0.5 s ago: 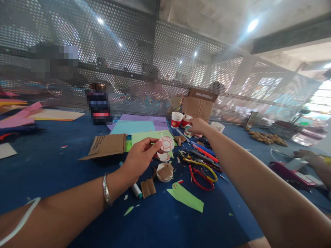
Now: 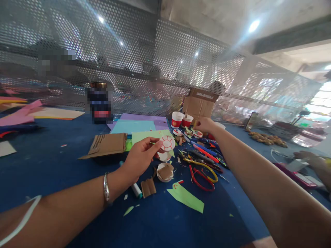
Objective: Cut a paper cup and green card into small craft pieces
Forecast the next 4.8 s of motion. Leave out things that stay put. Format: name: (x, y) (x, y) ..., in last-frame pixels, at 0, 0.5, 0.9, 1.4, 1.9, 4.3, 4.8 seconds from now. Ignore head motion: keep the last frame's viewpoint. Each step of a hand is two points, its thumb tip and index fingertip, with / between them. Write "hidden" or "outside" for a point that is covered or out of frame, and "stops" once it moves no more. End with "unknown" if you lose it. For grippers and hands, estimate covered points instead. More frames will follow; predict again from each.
white paper disc with red wheel pattern: (167, 143) (167, 143) (167, 144) (167, 144) (167, 143) (163, 122) (162, 122)
right hand: (193, 128)/(194, 125) (194, 132)/(195, 129) (193, 132)/(194, 129) (192, 132)/(192, 129) (173, 137)/(175, 139) (164, 120)/(165, 116) (170, 125)/(170, 125)

